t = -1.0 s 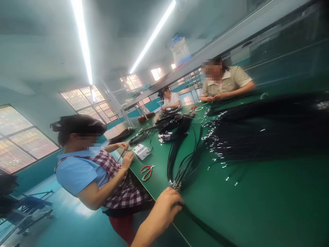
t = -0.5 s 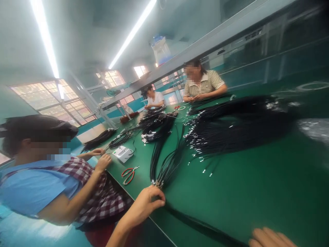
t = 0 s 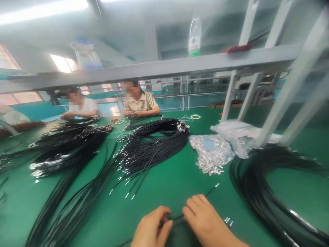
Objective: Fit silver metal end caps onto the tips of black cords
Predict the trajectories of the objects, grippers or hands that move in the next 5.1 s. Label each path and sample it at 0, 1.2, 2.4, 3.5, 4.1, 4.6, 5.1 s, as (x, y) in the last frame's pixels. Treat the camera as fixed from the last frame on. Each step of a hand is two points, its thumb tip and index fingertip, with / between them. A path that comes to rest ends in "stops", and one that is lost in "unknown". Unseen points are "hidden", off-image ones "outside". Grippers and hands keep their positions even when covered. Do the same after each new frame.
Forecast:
black cord: (172, 220) (181, 203) (179, 204) (180, 205) (180, 207) stops
silver metal end cap: hidden (217, 175) (214, 177) (204, 187) (206, 189) (204, 188) (203, 193)
silver metal end cap: hidden hidden hidden hidden hidden (215, 181) (208, 190)
left hand: (169, 222)/(174, 218) (192, 194)/(198, 196) (192, 193)/(198, 198) (192, 196)/(198, 193) (195, 197)/(201, 199) (194, 196)/(201, 197) (196, 198)/(203, 201)
right hand: (189, 212)/(187, 220) (217, 173)/(216, 176) (217, 172)/(215, 174) (219, 175)/(217, 173) (219, 178)/(213, 178) (216, 176)/(215, 177) (206, 188)/(209, 190)

